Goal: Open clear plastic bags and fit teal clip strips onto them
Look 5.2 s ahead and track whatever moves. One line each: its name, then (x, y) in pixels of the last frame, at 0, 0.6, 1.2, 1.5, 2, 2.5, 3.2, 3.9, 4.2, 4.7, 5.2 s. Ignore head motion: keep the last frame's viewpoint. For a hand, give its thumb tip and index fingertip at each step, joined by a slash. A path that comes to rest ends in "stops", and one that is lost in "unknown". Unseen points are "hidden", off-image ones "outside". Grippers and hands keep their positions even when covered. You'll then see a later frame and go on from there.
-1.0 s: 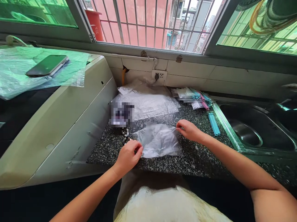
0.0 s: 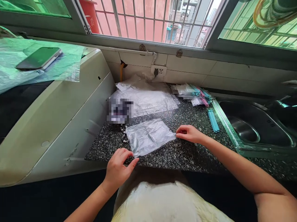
clear plastic bag: (149, 137) (154, 133) (160, 131) (160, 128) (164, 123) (173, 119) (177, 116) (176, 118) (180, 117) (176, 113) (175, 109)
left hand: (136, 157)/(133, 157) (135, 149)/(135, 154) (144, 135)/(144, 139) (151, 128)/(150, 131) (152, 123)/(150, 118) (163, 114)/(161, 117) (170, 106)/(166, 110) (172, 109)/(165, 111) (165, 110)/(167, 103) (163, 104)/(160, 108) (163, 99)/(159, 104)
right hand: (175, 135)/(177, 136) (179, 136)/(181, 139) (182, 130)/(183, 129) (164, 141)/(167, 132) (180, 125)/(180, 129) (182, 119)/(182, 117) (183, 101)/(181, 105) (185, 102)/(184, 105) (196, 98)/(196, 101) (200, 94)/(199, 98) (200, 93)/(199, 98)

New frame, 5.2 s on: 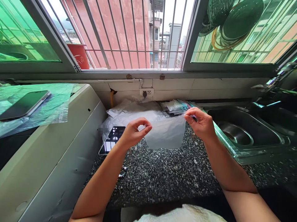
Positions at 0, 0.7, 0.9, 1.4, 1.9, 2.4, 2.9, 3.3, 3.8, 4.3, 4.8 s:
clear plastic bag: (166, 133) (152, 133) (151, 132) (161, 124) (157, 121) (160, 125) (163, 132) (165, 140) (165, 141) (161, 142) (156, 138)
left hand: (153, 126)/(150, 130) (145, 122)/(142, 123) (143, 119)/(139, 120) (150, 126)/(150, 126) (148, 121)/(145, 122) (146, 118)/(142, 120) (158, 128)/(156, 122) (162, 133)/(162, 135) (161, 134)/(161, 137) (161, 132)/(162, 135) (156, 127)/(155, 130)
right hand: (185, 116)/(185, 119) (164, 135)/(167, 136) (166, 133)/(169, 135) (175, 125)/(177, 126) (174, 123)/(176, 124) (181, 116)/(181, 118) (175, 124)/(175, 127) (172, 128)/(171, 127) (170, 128)/(171, 131) (164, 138)/(165, 132) (166, 134)/(168, 136)

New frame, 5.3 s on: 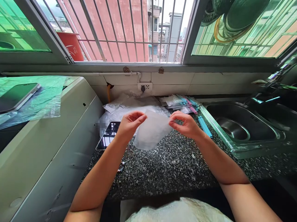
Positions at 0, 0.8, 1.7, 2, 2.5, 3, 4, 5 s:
clear plastic bag: (152, 130) (158, 137) (156, 132) (157, 134) (158, 135) (158, 138) (160, 139) (164, 138)
left hand: (148, 116)/(146, 118) (159, 124)/(155, 126) (152, 118)/(149, 119) (156, 120)/(152, 122) (158, 122)/(155, 125) (160, 125)/(158, 128) (161, 126)/(160, 129) (162, 128)/(161, 133)
right hand: (169, 122)/(171, 126) (165, 127)/(168, 131) (168, 124)/(169, 124) (167, 123)/(169, 127) (165, 125)/(167, 129) (164, 128)/(167, 130) (164, 128)/(167, 131) (168, 125)/(170, 127)

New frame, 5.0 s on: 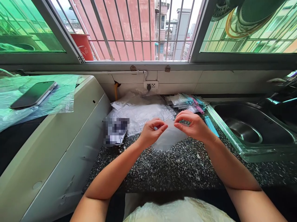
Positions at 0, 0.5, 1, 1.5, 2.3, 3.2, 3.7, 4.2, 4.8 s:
clear plastic bag: (169, 136) (170, 140) (175, 134) (174, 135) (178, 132) (182, 130) (182, 130) (184, 128) (186, 126)
left hand: (168, 126)/(167, 131) (171, 128)/(169, 133) (171, 129)/(171, 134) (171, 130)/(171, 134) (171, 130)/(171, 134) stops
right hand: (174, 124)/(175, 125) (173, 124)/(175, 128) (178, 119)/(180, 123) (177, 121)/(178, 122) (183, 116)/(184, 119) (189, 112)/(190, 116) (188, 112)/(190, 116) (192, 109)/(193, 113) (194, 107)/(195, 111)

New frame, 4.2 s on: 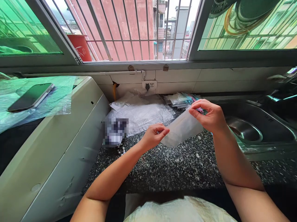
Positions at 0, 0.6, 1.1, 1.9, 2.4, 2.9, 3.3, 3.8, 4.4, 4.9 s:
clear plastic bag: (182, 128) (184, 126) (184, 125) (186, 122) (184, 124) (180, 126) (178, 127) (175, 131) (171, 134) (172, 133)
right hand: (190, 109)/(191, 113) (192, 107)/(193, 111) (193, 105)/(194, 109) (195, 106)/(195, 110) (192, 108)/(193, 111) (185, 112)/(187, 116) (183, 113)/(185, 118) (178, 117)/(180, 121) (173, 121)/(176, 125) (172, 123)/(173, 119)

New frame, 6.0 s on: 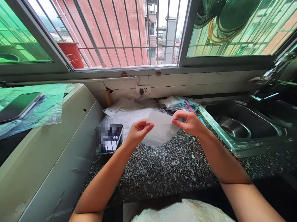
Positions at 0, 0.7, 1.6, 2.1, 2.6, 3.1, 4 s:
clear plastic bag: (161, 128) (163, 129) (157, 132) (155, 134) (151, 143) (150, 144) (147, 145)
teal clip strip: (203, 126) (203, 126) (203, 126) (203, 126) (197, 127) (190, 126) (160, 137)
left hand: (154, 125)/(153, 128) (157, 133)/(164, 130) (155, 129)/(160, 129) (152, 129)/(157, 129) (147, 138)/(153, 137) (148, 138)/(153, 137) (146, 137)/(150, 138)
right hand: (172, 120)/(173, 123) (171, 121)/(173, 124) (209, 109)/(208, 111) (204, 128)/(205, 129) (200, 132)/(201, 130) (195, 130)/(197, 130) (168, 140)/(168, 140)

